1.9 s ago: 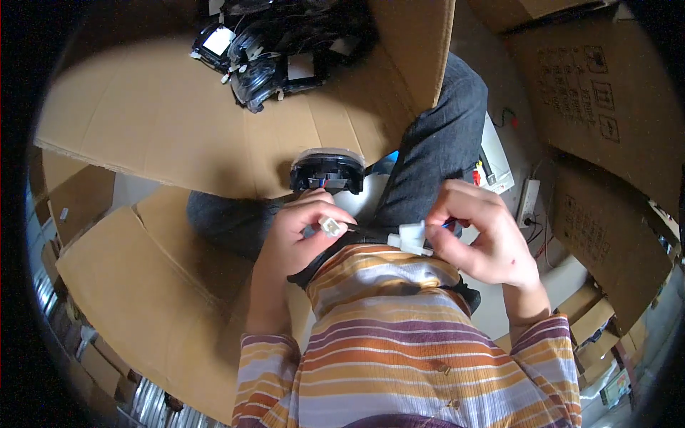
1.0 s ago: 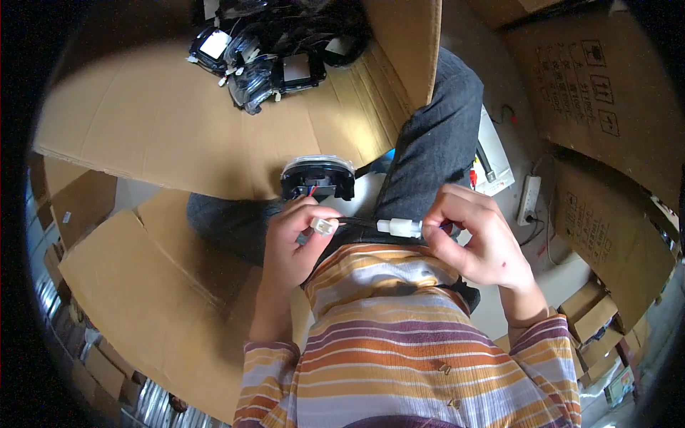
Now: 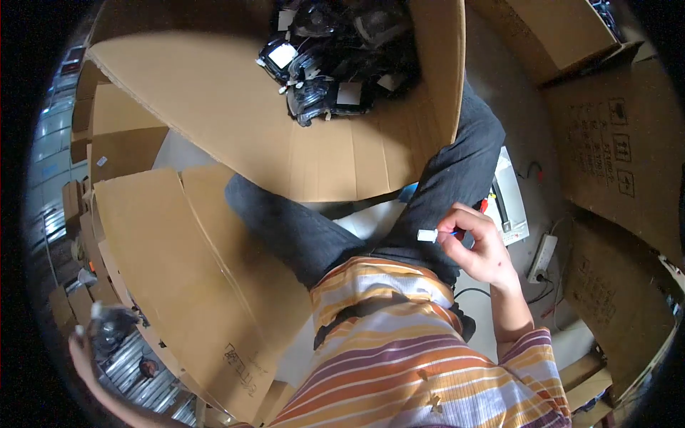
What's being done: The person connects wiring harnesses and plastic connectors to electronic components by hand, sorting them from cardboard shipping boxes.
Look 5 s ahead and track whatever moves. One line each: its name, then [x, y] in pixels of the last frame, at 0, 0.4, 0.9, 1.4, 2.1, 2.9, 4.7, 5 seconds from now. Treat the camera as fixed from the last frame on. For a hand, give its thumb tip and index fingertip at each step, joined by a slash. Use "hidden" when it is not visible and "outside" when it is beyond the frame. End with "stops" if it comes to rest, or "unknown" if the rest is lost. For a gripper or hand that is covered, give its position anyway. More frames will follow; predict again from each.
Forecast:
white test connector with red and blue wires: [427, 235] [421, 227] [418, 200] [406, 202] [384, 241] [380, 252] [419, 226] [454, 217]
black lamp unit with wire harness: [349, 96] [349, 96] [357, 115] [338, 136] [335, 183] [362, 205] [348, 188] [284, 175]
right hand: [443, 239]/[443, 235] [438, 230]/[439, 228] [431, 203]/[430, 199] [419, 204]/[419, 201] [398, 245]/[400, 241] [397, 253]/[398, 246] [436, 227]/[440, 224] [462, 221]/[463, 222]

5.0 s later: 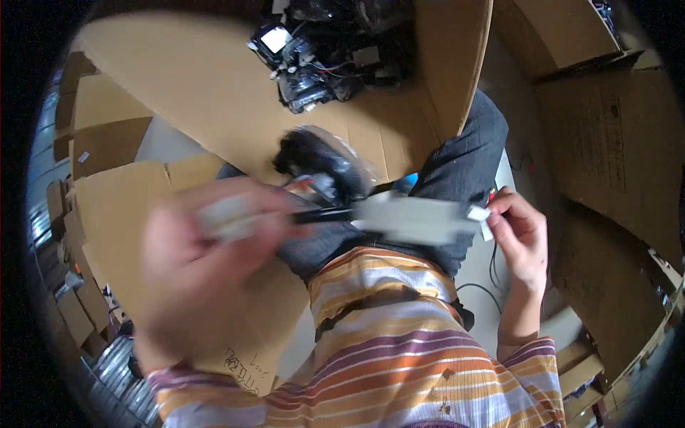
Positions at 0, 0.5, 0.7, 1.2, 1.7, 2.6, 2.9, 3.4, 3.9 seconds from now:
white test connector with red and blue wires: [478, 214] [450, 236] [426, 233] [421, 194] [410, 180] [403, 201] [410, 208] [408, 202] [437, 209]
black lamp unit with wire harness: [323, 167] [108, 325] hidden hidden hidden hidden hidden hidden hidden
black lamp unit with wire harness: [385, 74] [385, 74] [385, 74] [385, 74] [383, 69] [357, 118] [374, 142] [373, 147] [371, 134]
left hand: [273, 218]/[285, 216] [67, 326]/[66, 323] [155, 201]/[159, 198] [361, 85]/[361, 86] [353, 69]/[359, 65] [360, 167]/[372, 174] [365, 212]/[372, 216] [374, 209]/[376, 216] [376, 186]/[390, 169]
right hand: [487, 219]/[487, 219] [466, 240]/[466, 233] [442, 237]/[444, 232] [435, 197]/[434, 192] [423, 183]/[421, 179] [420, 204]/[421, 200] [430, 210]/[429, 204] [429, 207]/[433, 201] [455, 211]/[458, 208]

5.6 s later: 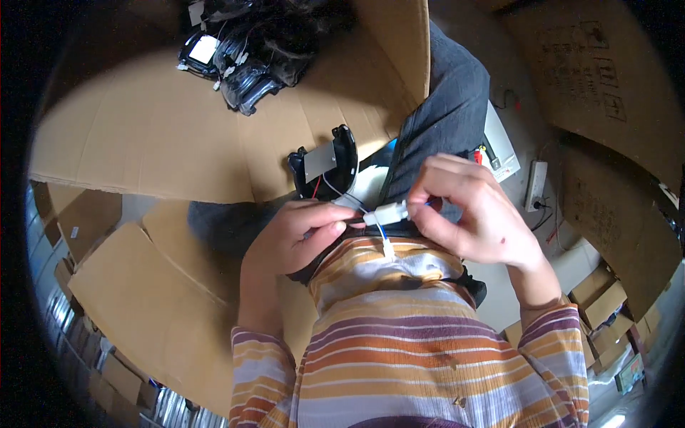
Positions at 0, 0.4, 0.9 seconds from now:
white test connector with red and blue wires: [400, 211] [474, 196] [420, 238]
black lamp unit with wire harness: [325, 164] [315, 170] [145, 379]
left hand: [339, 232]/[351, 218] [273, 288]/[292, 255] [114, 408]/[109, 402]
right hand: [423, 214]/[425, 206] [486, 194]/[486, 198] [440, 234]/[440, 227]

